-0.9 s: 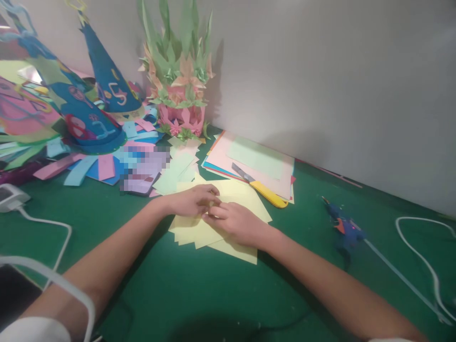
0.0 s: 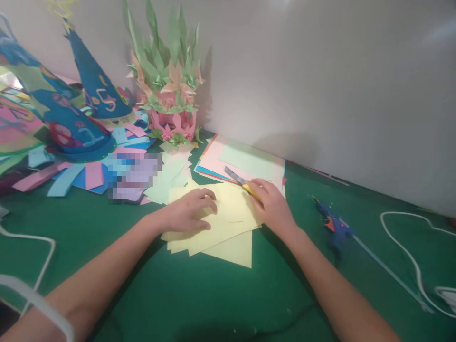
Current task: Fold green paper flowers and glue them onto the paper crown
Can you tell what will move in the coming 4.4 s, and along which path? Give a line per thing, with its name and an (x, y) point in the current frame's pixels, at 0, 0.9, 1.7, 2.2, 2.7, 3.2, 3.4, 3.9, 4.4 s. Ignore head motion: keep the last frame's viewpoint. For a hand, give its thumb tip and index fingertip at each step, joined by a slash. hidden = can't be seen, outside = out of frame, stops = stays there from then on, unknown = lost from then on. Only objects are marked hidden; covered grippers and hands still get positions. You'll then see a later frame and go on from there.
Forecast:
yellow utility knife: (249, 189) (261, 210) (254, 219) (256, 223) (255, 225) (250, 226) (247, 227) (241, 227) (237, 226)
left hand: (209, 226)/(216, 215) (205, 213)/(206, 213) (211, 211)/(217, 212) (208, 211)/(217, 212) (209, 211)/(217, 211) (207, 215)/(218, 212) (208, 215)/(218, 212) (205, 207)/(220, 211) (196, 213)/(220, 210)
right hand: (248, 198)/(241, 187) (257, 212)/(246, 202) (259, 221)/(246, 215) (263, 226)/(248, 218) (260, 230)/(246, 222) (251, 229)/(245, 230) (247, 228)/(247, 233) (241, 224)/(245, 235) (236, 226)/(238, 233)

